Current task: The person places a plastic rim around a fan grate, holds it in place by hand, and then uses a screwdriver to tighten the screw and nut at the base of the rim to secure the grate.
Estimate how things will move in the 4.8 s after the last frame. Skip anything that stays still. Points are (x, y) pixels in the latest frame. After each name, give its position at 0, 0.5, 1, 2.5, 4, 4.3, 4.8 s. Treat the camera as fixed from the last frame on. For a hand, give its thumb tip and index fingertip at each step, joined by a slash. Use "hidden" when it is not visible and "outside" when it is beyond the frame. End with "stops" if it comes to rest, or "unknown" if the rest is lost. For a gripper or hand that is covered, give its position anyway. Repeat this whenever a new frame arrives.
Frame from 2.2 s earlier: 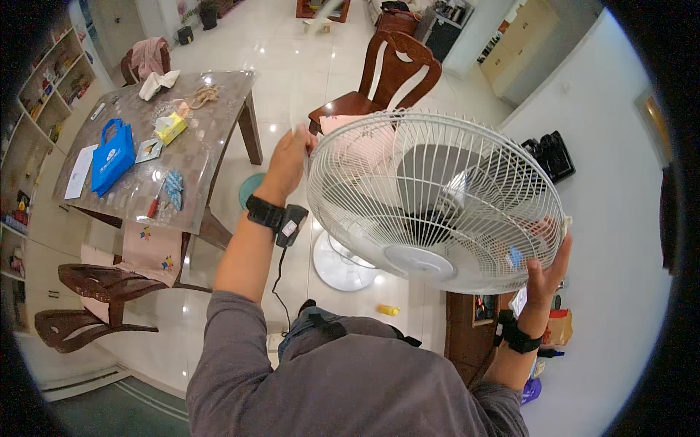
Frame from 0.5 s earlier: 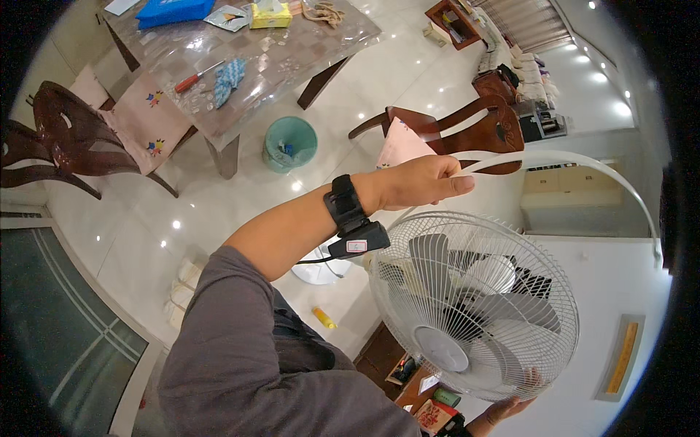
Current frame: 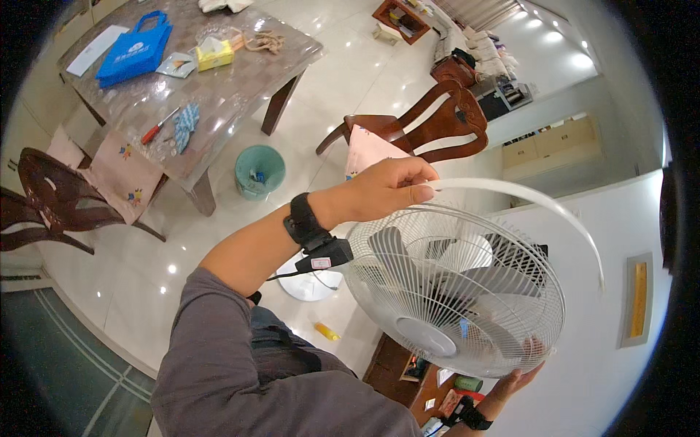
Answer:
white plastic fan rim: (509, 188) (535, 210) (547, 244) (546, 320) (547, 323) (547, 324) (551, 320)
white wire front fan grate: (446, 306) (440, 306) (450, 309) (506, 356) (507, 363) (506, 362) (510, 358)
left hand: (432, 192)/(433, 190) (482, 211)/(483, 201) (511, 235)/(514, 221) (552, 307)/(556, 299) (513, 346)/(557, 313) (516, 347)/(562, 315) (516, 352)/(558, 305)
right hand: (520, 368)/(543, 342) (511, 367)/(535, 342) (504, 365)/(533, 338) (503, 360)/(537, 345) (504, 358)/(547, 341) stops

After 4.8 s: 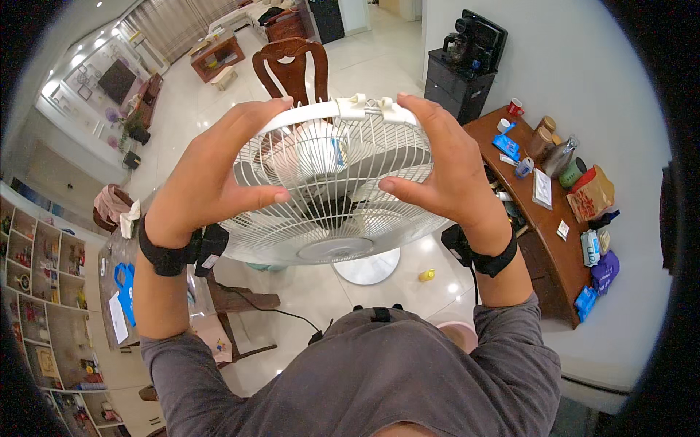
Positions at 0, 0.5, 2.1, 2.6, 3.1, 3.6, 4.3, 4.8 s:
white plastic fan rim: (317, 110) (307, 109) (303, 114) (248, 145) (237, 166) (250, 160) (332, 160) (351, 162)
white wire front fan grate: (334, 202) (313, 198) (300, 220) (284, 225) (287, 231) (332, 212) (370, 206) (381, 207)
left hand: (294, 205)/(288, 103) (284, 200)/(285, 107) (292, 199)/(289, 103) (173, 205)/(180, 181) (218, 238)/(220, 225) (226, 235)/(227, 225) (194, 307)/(189, 304) (196, 309)/(193, 308)
right hand: (382, 181)/(407, 95) (377, 178)/(391, 90) (347, 111)/(342, 101) (361, 110)/(354, 102) (382, 103)/(368, 98) (417, 89)/(410, 81) (449, 87)/(454, 71) (466, 91)/(470, 76)

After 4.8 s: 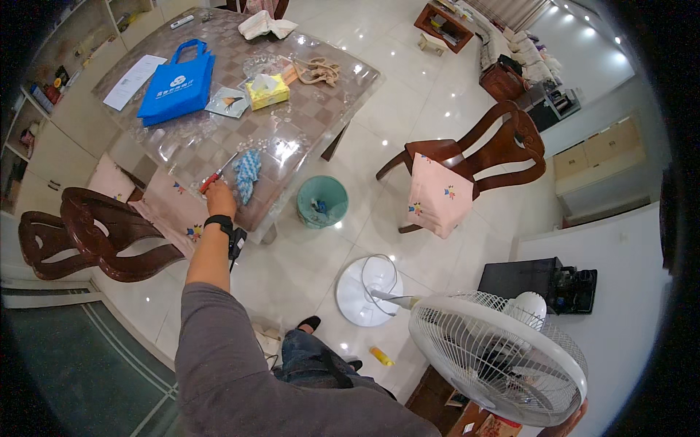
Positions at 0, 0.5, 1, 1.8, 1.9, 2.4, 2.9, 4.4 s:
white plastic fan rim: (509, 323) (512, 341) (505, 320) (512, 310) (512, 311) (556, 356) (573, 378) (569, 400)
white wire front fan grate: (487, 366) (486, 373) (479, 368) (484, 357) (485, 358) (517, 384) (537, 422) (535, 423)
left hand: (225, 191)/(223, 185) (227, 178)/(226, 175) (236, 189)/(235, 188) (224, 190)/(224, 185) (221, 184)/(220, 179) (426, 232)/(435, 219) (582, 405)/(586, 405) (578, 403)/(580, 400)
right hand: (576, 410)/(581, 399) (571, 417)/(575, 402) (574, 415)/(579, 398) (577, 411)/(583, 394) (577, 412)/(583, 395) (571, 406)/(575, 393) (568, 408)/(578, 398) (567, 403)/(595, 392)

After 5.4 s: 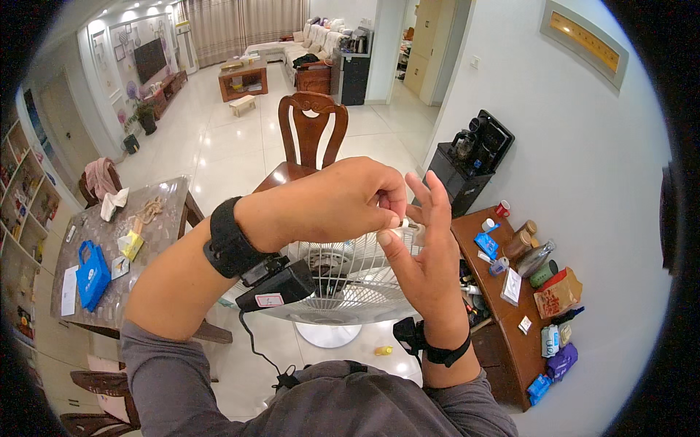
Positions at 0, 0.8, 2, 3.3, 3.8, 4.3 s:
white plastic fan rim: (398, 232) (345, 224) (362, 229) (395, 232) stops

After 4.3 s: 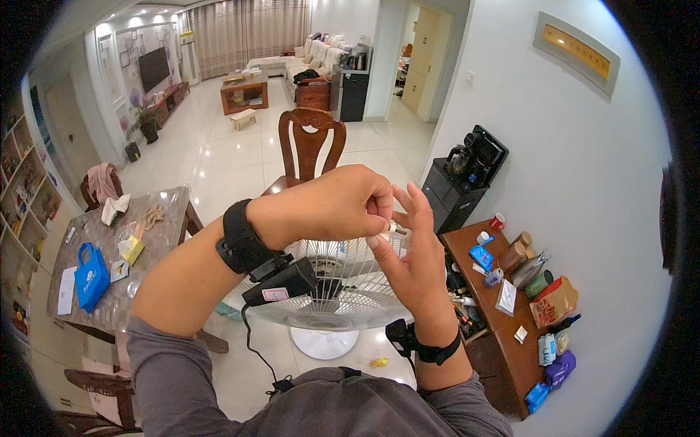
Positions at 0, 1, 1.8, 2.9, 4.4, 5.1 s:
white plastic fan rim: (385, 235) (395, 240) (395, 245) (383, 231) (393, 234) (234, 230)
white wire front fan grate: (334, 295) (338, 297) (345, 304) (333, 294) (339, 300) (348, 299)
left hand: (381, 228)/(375, 223) (391, 233)/(386, 225) (393, 231)/(382, 228) (375, 222)/(381, 219) (394, 230)/(389, 225) (396, 228)/(388, 226)

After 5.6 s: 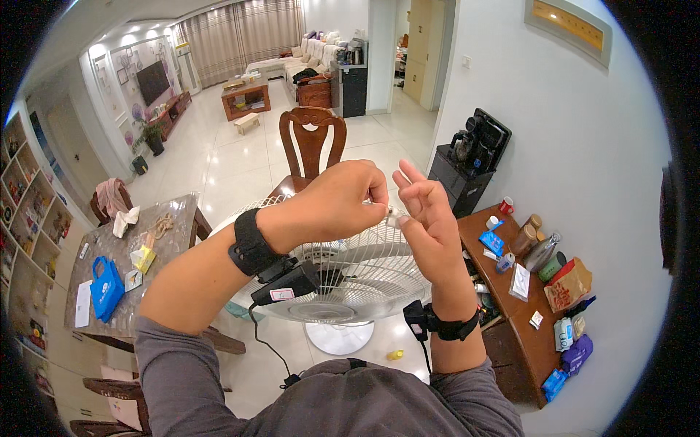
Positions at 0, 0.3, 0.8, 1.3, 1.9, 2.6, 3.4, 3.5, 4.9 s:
white plastic fan rim: (227, 222) (230, 222) (227, 226) (226, 225) (227, 227) (248, 216) (244, 218) (245, 217) (358, 244)
white wire front fan grate: (341, 284) (345, 285) (345, 287) (343, 288) (341, 288) (338, 287) (328, 302) (337, 302) (376, 285)
left hand: (378, 210)/(374, 206) (380, 211)/(376, 206) (381, 211)/(378, 206) (382, 209)/(376, 203) (384, 213)/(374, 206) (370, 218)/(368, 202) (369, 209)/(361, 205) (371, 207)/(363, 204) (165, 328)/(165, 329)
right hand: (403, 220)/(405, 189) (398, 222)/(404, 198) (394, 220)/(399, 208) (391, 216)/(392, 208) (387, 213)/(391, 206) (390, 211)/(391, 207) (389, 209)/(384, 201) (391, 209)/(384, 200) (481, 200)/(478, 193)

